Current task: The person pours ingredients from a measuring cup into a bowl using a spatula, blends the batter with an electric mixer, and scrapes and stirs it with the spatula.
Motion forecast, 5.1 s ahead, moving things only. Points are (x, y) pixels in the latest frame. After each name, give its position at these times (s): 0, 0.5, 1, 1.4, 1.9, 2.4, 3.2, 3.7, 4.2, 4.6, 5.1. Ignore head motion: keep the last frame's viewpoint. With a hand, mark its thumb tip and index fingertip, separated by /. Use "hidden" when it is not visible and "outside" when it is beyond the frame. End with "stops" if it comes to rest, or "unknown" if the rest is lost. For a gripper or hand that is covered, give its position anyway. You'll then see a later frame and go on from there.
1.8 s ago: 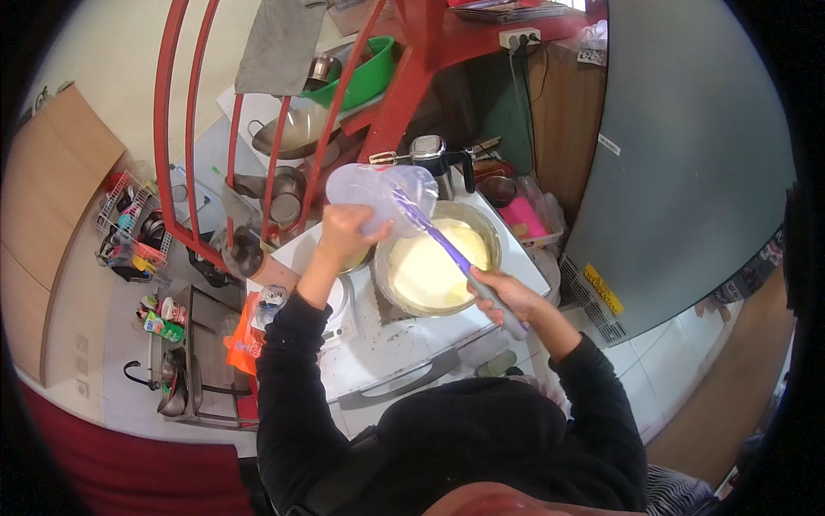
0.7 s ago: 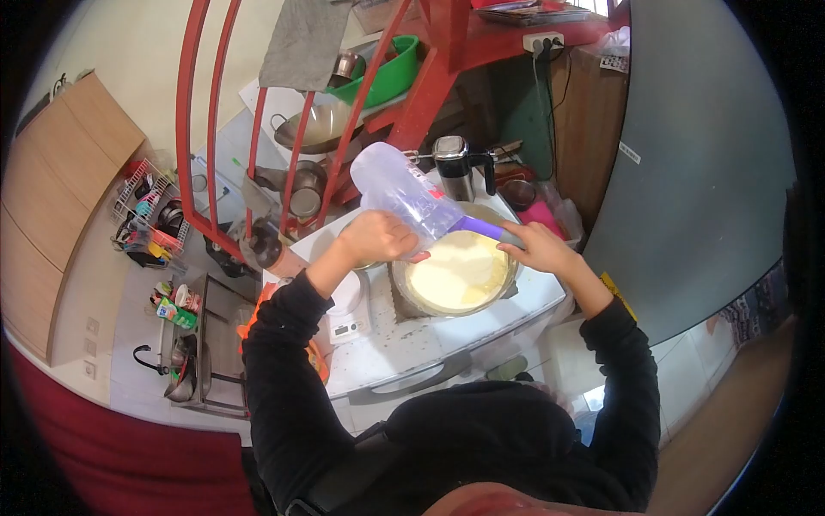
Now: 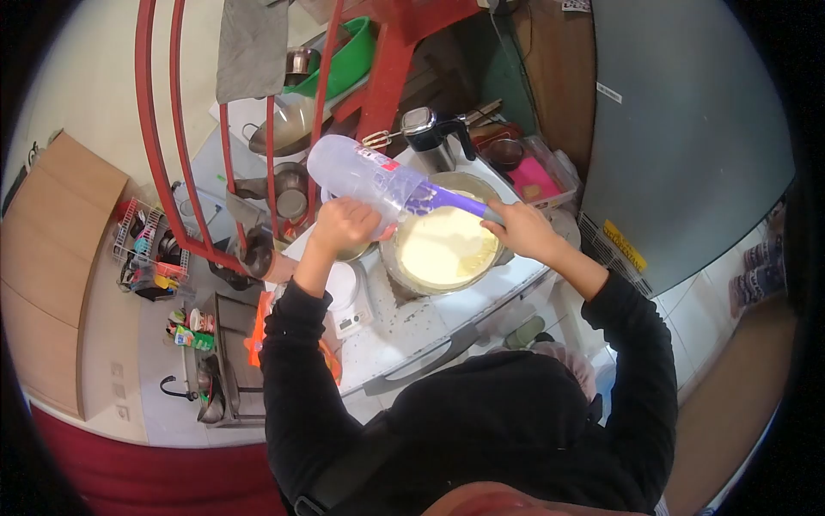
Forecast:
clear plastic measuring cup: (365, 178) (355, 188) (365, 188) (359, 189) (366, 178) (365, 175) (378, 178) (384, 175) (402, 186) (368, 180) (372, 174)
purple spatula with gray handle: (456, 203) (471, 226) (446, 245) (489, 237) (475, 211) (481, 220) (494, 220) (487, 226) (468, 214) (480, 220) (462, 239)
left hand: (390, 221)/(362, 226) (367, 215)/(346, 221) (364, 214)/(351, 216) (356, 211)/(342, 218) (395, 214)/(370, 225) (394, 218)/(372, 227) (394, 228)/(370, 230) (402, 227)/(378, 226) (418, 237)/(391, 237) (378, 212)/(357, 219) (385, 199)/(364, 210)
right hand: (487, 226)/(493, 206) (516, 245)/(515, 229) (484, 272)/(471, 246) (542, 263)/(521, 236) (509, 245)/(498, 210) (508, 240)/(500, 223) (527, 231)/(508, 210) (514, 247)/(498, 224) (481, 227)/(470, 206) (513, 242)/(495, 227) (504, 272)/(485, 249)

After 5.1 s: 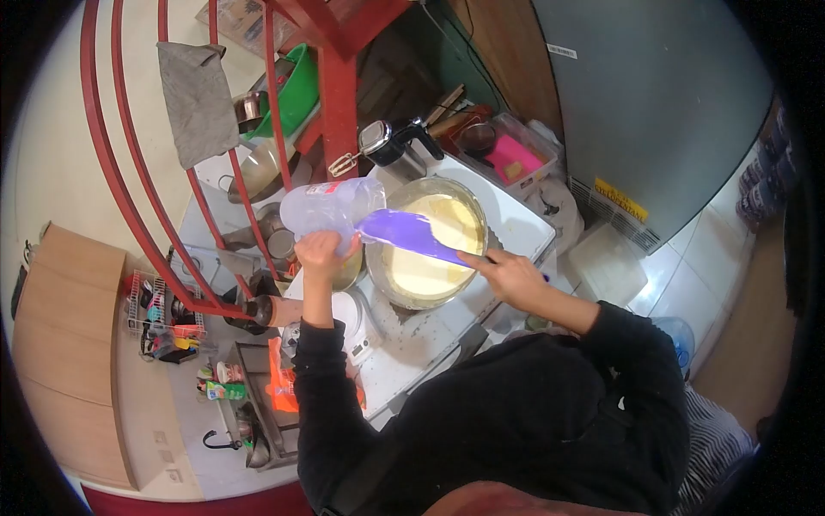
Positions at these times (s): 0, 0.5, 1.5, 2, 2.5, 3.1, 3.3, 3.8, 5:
clear plastic measuring cup: (333, 210) (330, 208) (326, 236) (331, 288) (362, 290) (346, 335) (352, 352) (307, 307) (281, 279)
purple spatula with gray handle: (438, 250) (455, 212) (475, 236) (461, 210) (419, 240) (414, 228) (386, 286) (321, 278) (260, 258)
left hand: (352, 231)/(334, 246) (363, 238)/(341, 254) (316, 256)/(310, 267) (285, 298)/(303, 304) (308, 269)/(324, 293) (355, 349)/(357, 366) (374, 358)/(364, 375) (299, 331)/(305, 343) (276, 279)/(283, 288)
right hand: (489, 272)/(462, 254) (489, 234)/(473, 207) (529, 266)/(517, 243) (512, 248)/(505, 228) (469, 271)/(456, 249) (458, 228)/(444, 230) (414, 258)/(410, 269) (287, 232)/(299, 242) (457, 133)/(455, 136)

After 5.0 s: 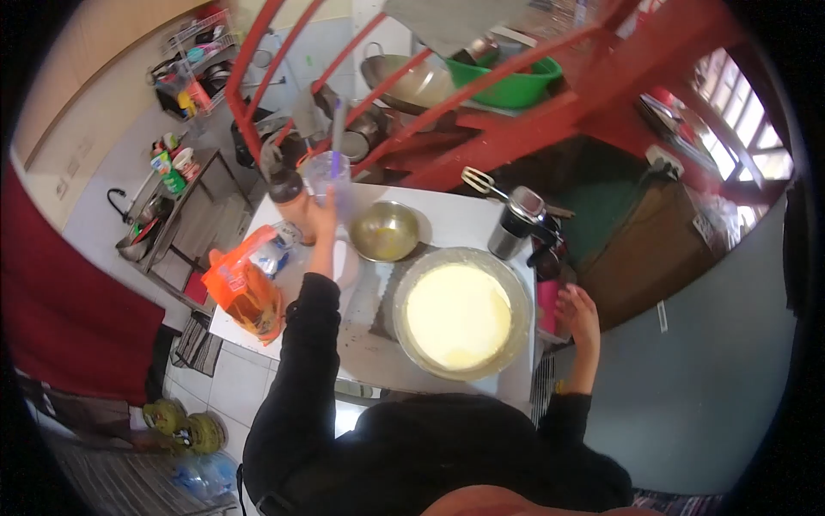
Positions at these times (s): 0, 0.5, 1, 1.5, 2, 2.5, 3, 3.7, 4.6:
purple spatula with gray handle: (336, 148) (334, 165) stops
black and silver electric hand mixer: (521, 222) (521, 222) (521, 222) (521, 222) (524, 227) (544, 249) (468, 305) (459, 304) (472, 322)
left hand: (331, 185)/(323, 193) (343, 227)/(323, 226) (382, 329)/(374, 311) (380, 327)/(375, 308) (370, 322)/(369, 310) (367, 319)/(370, 312) (382, 313)/(383, 307) (398, 328)/(399, 321) (399, 328)/(394, 325)
right hand: (575, 291)/(569, 287) (543, 255)/(561, 234) (521, 297)/(529, 282) (519, 301)/(528, 291) (534, 245)/(538, 249) (587, 230)/(581, 240) (504, 273)/(505, 303) (502, 275)/(505, 305) (521, 298)/(523, 328)

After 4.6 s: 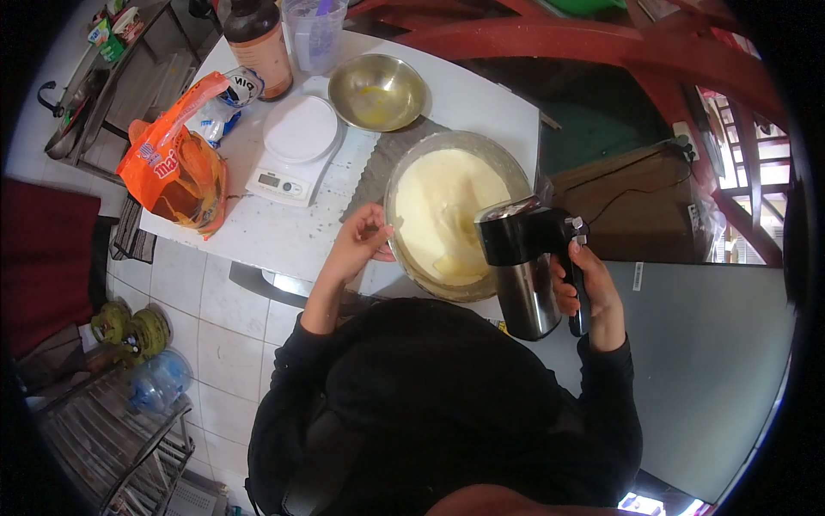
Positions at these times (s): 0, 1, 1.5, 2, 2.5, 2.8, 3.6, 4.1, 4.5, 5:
black and silver electric hand mixer: (525, 261) (507, 214) (523, 273) (475, 228) (531, 242) (498, 271) (527, 246) (473, 245) (518, 222) (488, 268)
right hand: (576, 240)/(566, 274) (560, 181)/(549, 216) (571, 265)/(564, 292) (531, 198)/(528, 234) (579, 225)/(568, 257) (556, 274)/(543, 300) (577, 231)/(567, 262) (532, 220)/(526, 254) (570, 197)/(559, 232) (542, 269)/(532, 291)

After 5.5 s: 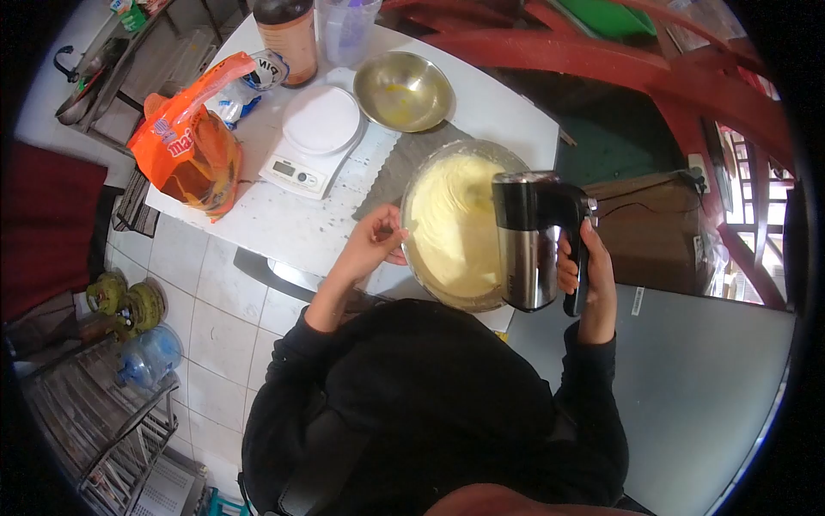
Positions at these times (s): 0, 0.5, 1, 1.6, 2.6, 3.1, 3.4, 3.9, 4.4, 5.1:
black and silver electric hand mixer: (532, 235) (503, 279) (519, 230) (488, 268) (491, 257) (555, 279) (527, 305) (547, 280) (491, 273) (479, 315)
left hand: (406, 232)/(406, 221) (406, 232)/(406, 217) (406, 231)/(400, 226) (405, 231)/(406, 217) (405, 231)/(404, 223) (406, 232)/(402, 229) (407, 232)/(402, 229) (408, 233)/(401, 228) (422, 158)/(423, 167) (420, 172)/(421, 175)
right hand: (589, 219)/(570, 249) (559, 271)/(547, 299) (576, 208)/(561, 242) (544, 270)/(528, 286) (544, 252)/(527, 282) (598, 270)/(576, 297) (552, 310)/(529, 343) (598, 269)/(567, 292) (540, 267)/(503, 300) (526, 317)/(500, 345)

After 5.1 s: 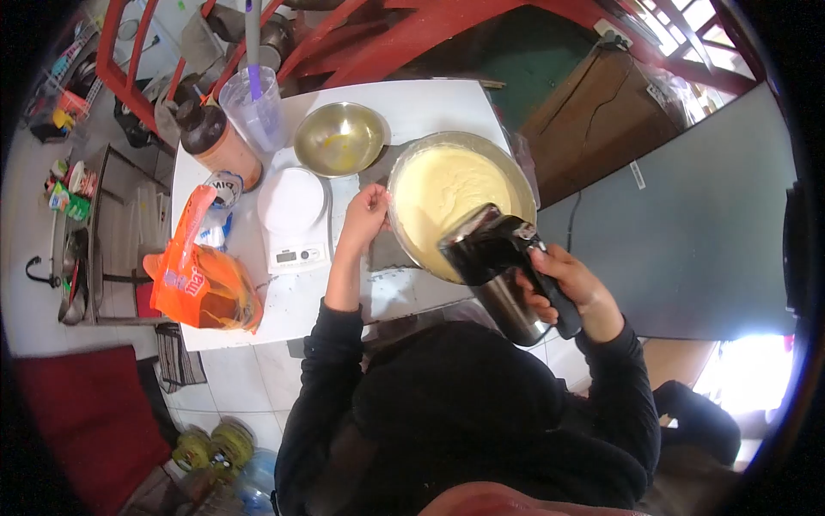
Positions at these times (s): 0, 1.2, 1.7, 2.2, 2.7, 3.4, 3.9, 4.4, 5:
black and silver electric hand mixer: (499, 268) (485, 206) (555, 229) (507, 207) (576, 230) (513, 213) (559, 235) (523, 221) (557, 216)
left hand: (391, 193)/(393, 195) (388, 223)/(390, 224) (388, 223)/(388, 222) (391, 222)/(388, 226) (394, 223)/(392, 227) (391, 223)/(393, 226) (390, 218)/(392, 221) (413, 255)/(344, 249) (409, 255)/(383, 242)
right hand: (535, 246)/(531, 281) (519, 150)/(523, 191) (581, 192)/(575, 205) (525, 141)/(532, 180) (596, 178)/(598, 210) (528, 149)/(533, 186) (572, 199)/(571, 223) (537, 182)/(535, 207) (548, 179)/(546, 202)

